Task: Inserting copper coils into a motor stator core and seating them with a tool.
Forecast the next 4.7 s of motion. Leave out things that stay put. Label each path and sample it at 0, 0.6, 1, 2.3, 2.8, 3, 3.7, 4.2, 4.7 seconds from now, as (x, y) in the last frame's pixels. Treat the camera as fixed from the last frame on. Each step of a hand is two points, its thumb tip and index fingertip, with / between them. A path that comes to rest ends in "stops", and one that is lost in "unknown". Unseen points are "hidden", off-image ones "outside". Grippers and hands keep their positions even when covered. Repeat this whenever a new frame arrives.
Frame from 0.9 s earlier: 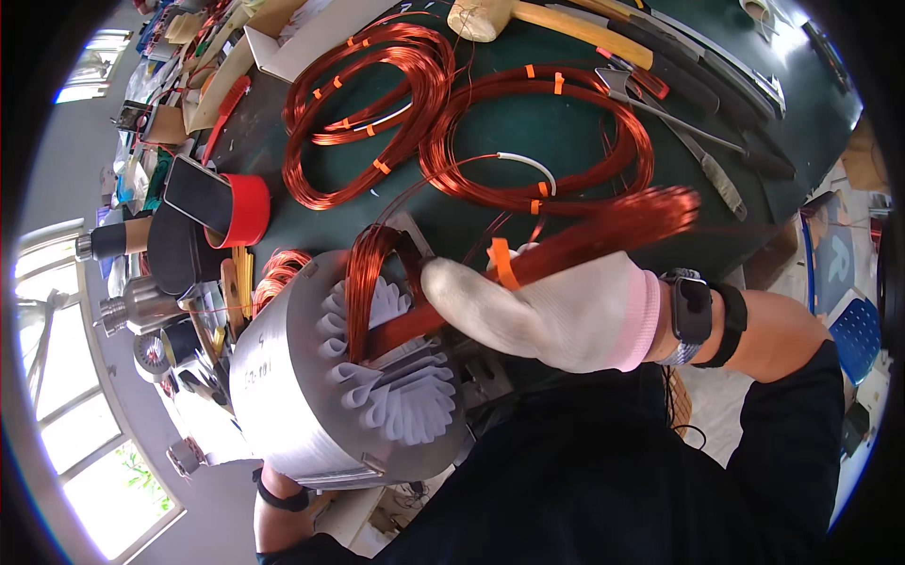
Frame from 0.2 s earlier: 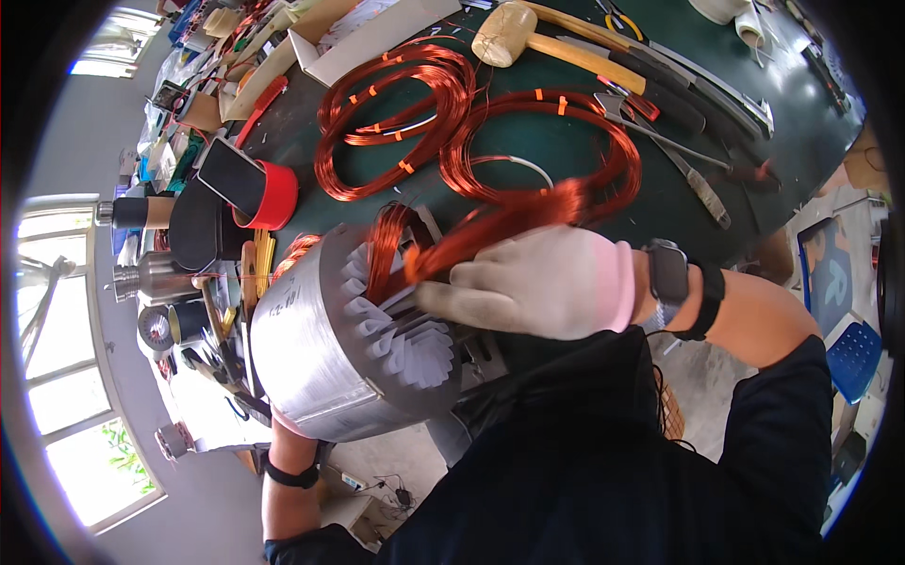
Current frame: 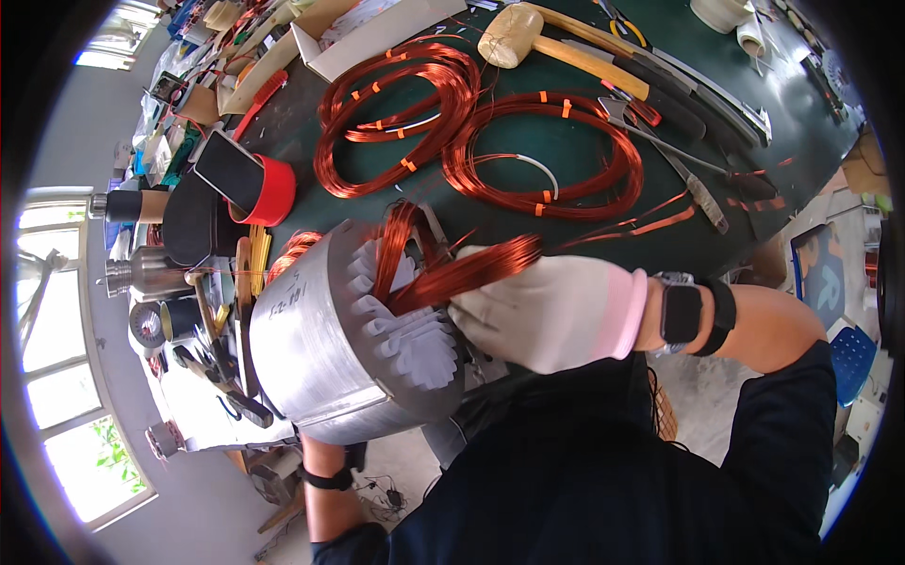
metal stator core: (353, 332) (352, 311) (349, 303) (359, 310) (348, 357) (356, 366) (365, 343) (373, 317) (364, 306)
copper wire coil: (460, 275) (427, 269) (413, 241) hidden (310, 255) (301, 278) (282, 334) stops
left hand: (318, 364)/(293, 332) (272, 343)/(273, 306) (297, 321)/(255, 282) (224, 327)/(262, 258) (231, 291)/(272, 303) (274, 283)/(303, 281) (340, 346)/(362, 327) (379, 380)/(368, 353) (372, 372)/(346, 346)
right hand: (503, 332)/(468, 299) (463, 259)/(447, 232) (443, 257)/(440, 237) (355, 186)/(375, 219) (313, 240)/(299, 230) (296, 224)/(322, 256) (469, 273)/(457, 230) (471, 244)/(466, 222) (341, 150)/(328, 139)

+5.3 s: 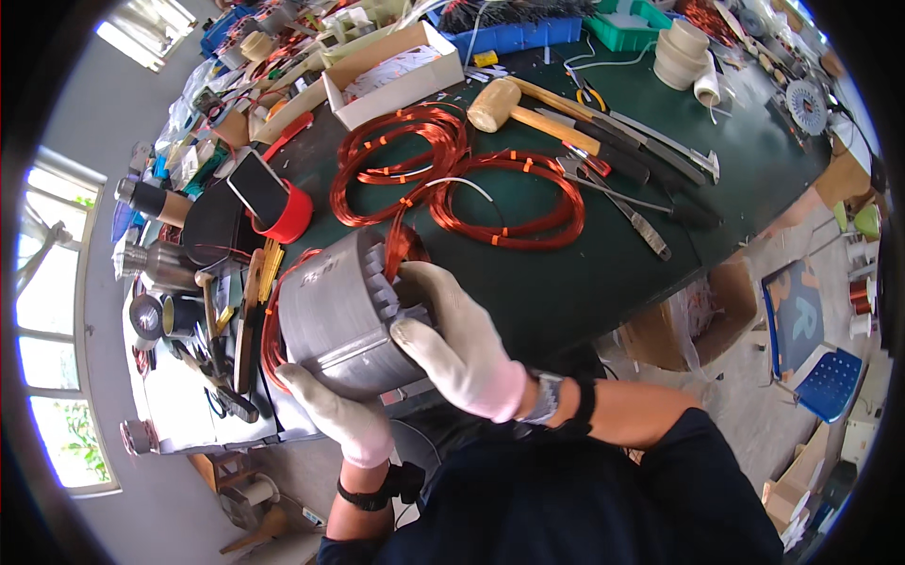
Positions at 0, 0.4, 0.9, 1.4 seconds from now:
metal stator core: (356, 314) (385, 302) (457, 275) (394, 320)
left hand: (268, 373)/(291, 317) (330, 350)/(351, 327) (374, 361)/(347, 326) (374, 364)/(357, 336)
right hand: (395, 328)/(406, 267) (453, 307)/(431, 273) (544, 298)/(542, 272) (456, 336)/(436, 301)

